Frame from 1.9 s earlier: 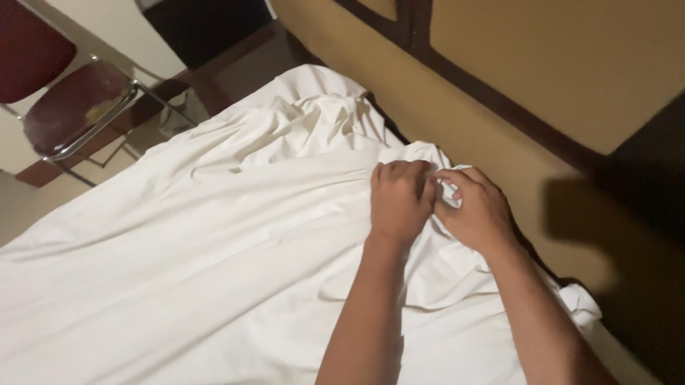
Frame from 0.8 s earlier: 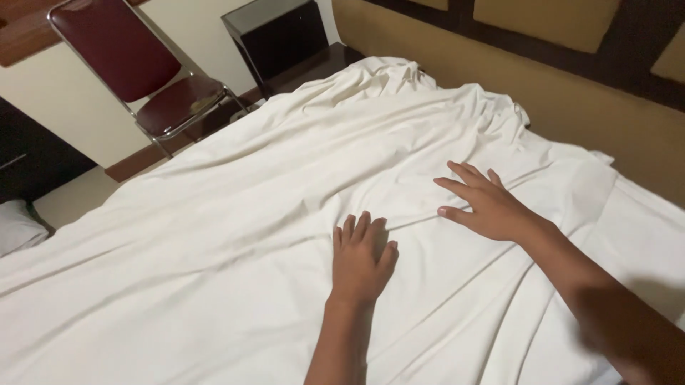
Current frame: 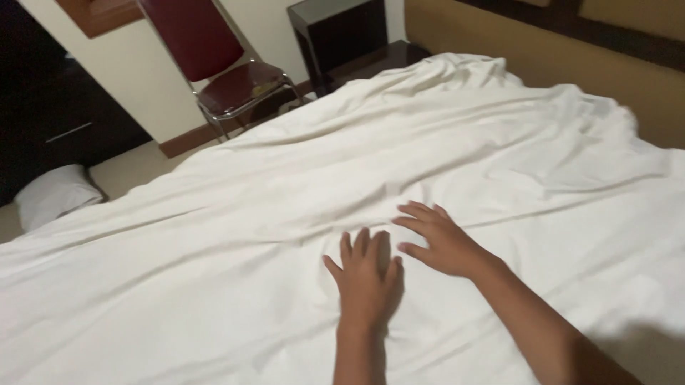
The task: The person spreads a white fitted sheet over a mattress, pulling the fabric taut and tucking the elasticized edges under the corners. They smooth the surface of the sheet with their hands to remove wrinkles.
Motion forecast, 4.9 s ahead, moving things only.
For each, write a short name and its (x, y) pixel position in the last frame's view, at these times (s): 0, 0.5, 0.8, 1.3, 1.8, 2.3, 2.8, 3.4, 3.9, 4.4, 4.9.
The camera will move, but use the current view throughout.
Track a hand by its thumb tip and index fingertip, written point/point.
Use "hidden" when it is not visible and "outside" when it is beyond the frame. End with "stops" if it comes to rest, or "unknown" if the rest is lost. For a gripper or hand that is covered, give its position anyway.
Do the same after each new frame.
white bed sheet: (337, 225) (339, 231) (353, 228) (353, 230) (351, 224) (356, 226) stops
left hand: (398, 262)/(383, 231) (383, 257)/(383, 254) (387, 261)/(382, 246) (391, 271)/(388, 266) (400, 290)/(396, 264) (416, 290)/(414, 265) (451, 304)/(441, 264) (448, 309)/(439, 272) (437, 293)/(438, 283) (434, 278)/(430, 254) (445, 292)/(431, 243)
right hand: (403, 251)/(395, 223) (418, 235)/(419, 232) (422, 234)/(421, 234) (414, 247)/(413, 243) (416, 250)/(406, 242) (431, 248)/(422, 245) (473, 285)/(470, 245) (471, 293)/(465, 249) (479, 285)/(477, 264) (482, 272)/(483, 263) (486, 261)/(492, 222)

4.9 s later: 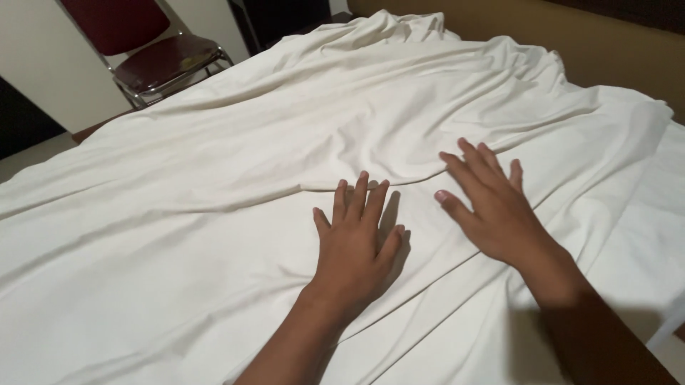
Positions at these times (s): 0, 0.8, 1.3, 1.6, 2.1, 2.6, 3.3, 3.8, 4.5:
left hand: (400, 234)/(382, 186) (373, 181)/(357, 139) (387, 192)/(376, 152) (384, 190)/(374, 148) (397, 206)/(387, 160) (383, 198)/(367, 156) (391, 203)/(377, 160) (388, 200)/(374, 155) (391, 199)/(371, 150)
right hand: (439, 199)/(442, 160) (413, 150)/(419, 114) (414, 177)/(415, 142) (411, 181)/(415, 143) (443, 162)/(454, 125) (429, 178)/(435, 141) (435, 171)/(442, 137) (433, 174)/(440, 138) (413, 191)/(414, 156)

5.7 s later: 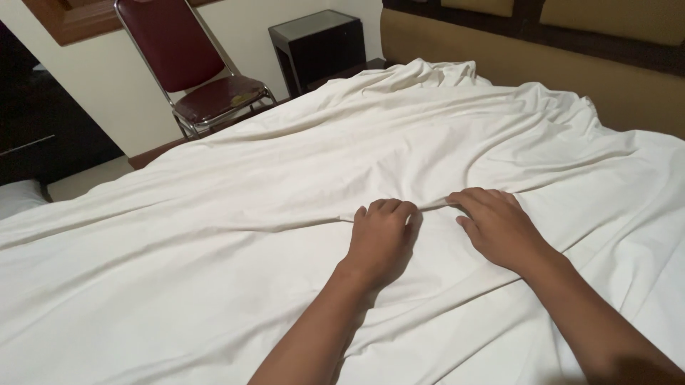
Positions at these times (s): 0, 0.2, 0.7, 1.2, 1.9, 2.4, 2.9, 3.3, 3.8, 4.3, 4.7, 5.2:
white bed sheet: (340, 214) (340, 215) (355, 221) (357, 223) (357, 225) (354, 225) (358, 225) (360, 224) (364, 243) (373, 246) (376, 245) (383, 247)
left hand: (411, 224)/(414, 224) (409, 217)/(408, 219) (438, 251)/(430, 230) (428, 235)/(428, 237) (435, 249)/(431, 230) (427, 240)/(424, 234) (431, 245)/(433, 233) (436, 250)/(438, 241) (445, 267)/(455, 249) (481, 300)/(478, 285) (484, 301)/(486, 296) (509, 318)/(509, 293)
right hand: (460, 221)/(453, 205) (465, 213)/(458, 206) (469, 234)/(465, 218) (473, 231)/(471, 232) (485, 230)/(479, 230) (482, 232)/(481, 228) (476, 238)/(478, 232) (488, 239)/(491, 237) (503, 267)/(505, 251) (521, 290)/(513, 269) (532, 281)/(533, 278) (593, 285)/(580, 271)

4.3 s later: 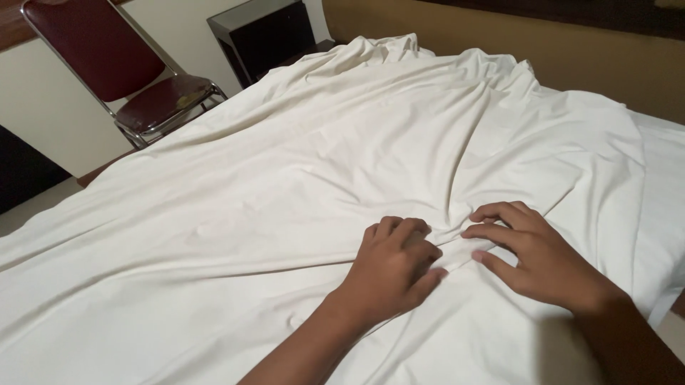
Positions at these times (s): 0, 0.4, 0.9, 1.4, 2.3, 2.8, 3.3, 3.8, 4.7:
white bed sheet: (332, 237) (334, 236) (337, 238) (339, 220) (369, 200) (373, 197) (387, 191) (390, 201) (331, 192)
left hand: (439, 276)/(435, 262) (441, 277)/(443, 272) (466, 289)/(464, 265) (516, 251)/(521, 239) (625, 203)/(658, 180) (653, 187)/(644, 189) outside/(674, 166) (666, 205)/(674, 183) (514, 161)/(492, 132)
right hand: (478, 259)/(469, 239) (487, 248)/(487, 245) (543, 243)/(530, 232) (580, 220)/(583, 209) (673, 206)/(671, 186) outside outside outside (579, 122)/(573, 104)

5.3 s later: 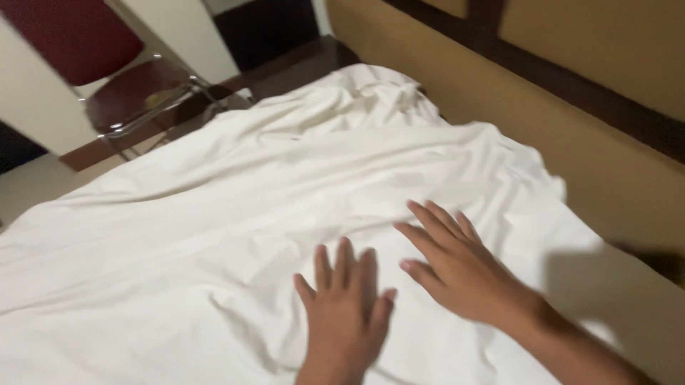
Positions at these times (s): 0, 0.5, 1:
left hand: (390, 293)/(367, 248) (400, 290)/(376, 251) (402, 300)/(377, 258)

